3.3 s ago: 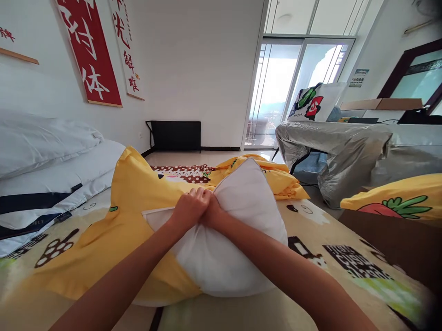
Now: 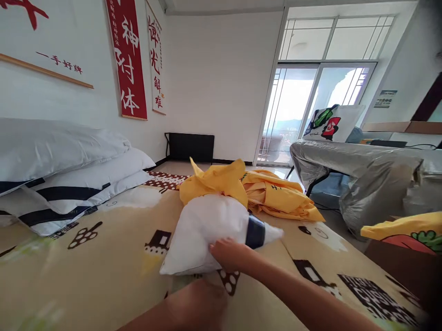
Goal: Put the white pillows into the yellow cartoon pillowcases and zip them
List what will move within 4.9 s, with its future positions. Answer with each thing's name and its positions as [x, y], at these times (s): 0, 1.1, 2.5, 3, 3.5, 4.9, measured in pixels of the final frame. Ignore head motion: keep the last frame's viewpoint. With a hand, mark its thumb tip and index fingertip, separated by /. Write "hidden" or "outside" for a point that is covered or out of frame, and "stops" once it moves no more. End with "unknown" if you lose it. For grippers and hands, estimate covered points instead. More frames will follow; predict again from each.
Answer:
white pillow with navy stripe: [211, 225] [213, 224] [214, 259] stops
yellow cartoon pillowcase: [214, 184] [214, 182] [213, 184] [216, 196] [215, 207] hidden
right hand: [220, 260]/[213, 253] [248, 201]/[245, 198] [266, 200]/[262, 199] [280, 193]/[282, 194] [282, 226]/[262, 222] unknown

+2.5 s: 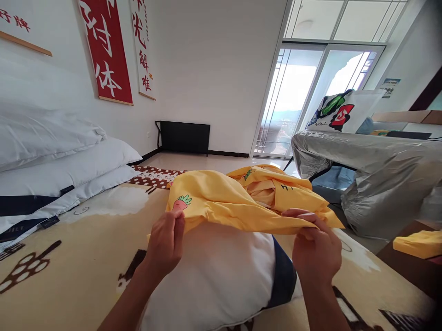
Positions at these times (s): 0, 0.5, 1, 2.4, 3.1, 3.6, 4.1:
yellow cartoon pillowcase: [218, 200] [225, 226] [223, 244] hidden [194, 241] [194, 242] [196, 232]
left hand: [179, 219]/[184, 222] [202, 297]/[196, 286] [180, 312]/[190, 295] unknown
right hand: [304, 226]/[298, 225] [331, 216]/[332, 216] [342, 280]/[295, 258] unknown

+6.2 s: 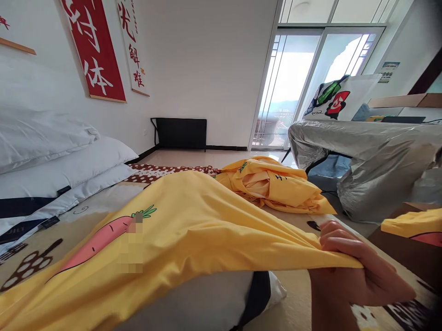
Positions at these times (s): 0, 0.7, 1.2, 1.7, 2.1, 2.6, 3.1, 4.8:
white pillow with navy stripe: [211, 296] [211, 296] [211, 296] [211, 296] [211, 296] [187, 269] [185, 202] [196, 248]
yellow cartoon pillowcase: hidden [194, 243] [187, 192] [187, 195] [185, 192] stops

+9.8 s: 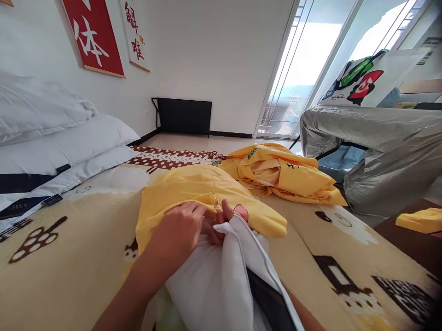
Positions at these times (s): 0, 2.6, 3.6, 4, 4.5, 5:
white pillow with navy stripe: [218, 276] [217, 272] [200, 235] [202, 237] [200, 237] [197, 246]
yellow cartoon pillowcase: [200, 190] [206, 183] [199, 178] [198, 179] stops
left hand: [202, 218]/[208, 218] [215, 201]/[207, 226] [181, 199]/[189, 191] [184, 205]/[189, 207] [184, 197]/[182, 193] [176, 195]/[182, 191]
right hand: [228, 197]/[229, 228] [216, 213]/[204, 205] [223, 216]/[227, 204] [223, 217]/[227, 204] [221, 217]/[227, 203] [218, 231]/[210, 209]

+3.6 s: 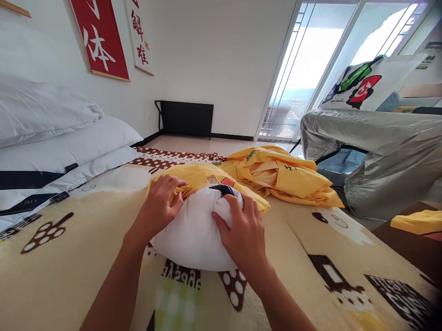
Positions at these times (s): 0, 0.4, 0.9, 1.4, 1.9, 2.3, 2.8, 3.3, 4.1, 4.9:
white pillow with navy stripe: [197, 228] [198, 230] [197, 230] [193, 237] [209, 240] [215, 228] [210, 227] [210, 232] [224, 221] [232, 216]
left hand: [180, 195]/[187, 188] [183, 201]/[187, 203] [183, 194]/[182, 191] [175, 193]/[182, 189] [199, 206]/[202, 212] [202, 201]/[207, 197] [187, 204]/[192, 183] [179, 199]/[186, 193] [210, 207]/[220, 196] [186, 201]/[184, 202]
right hand: [218, 211]/[222, 200] [218, 212]/[222, 200] [217, 212]/[222, 199] [213, 224]/[206, 204] [195, 228]/[191, 227] [231, 200]/[225, 195] [232, 201]/[227, 197] [183, 256]/[204, 217] [229, 201]/[232, 193] [194, 244]/[191, 232]

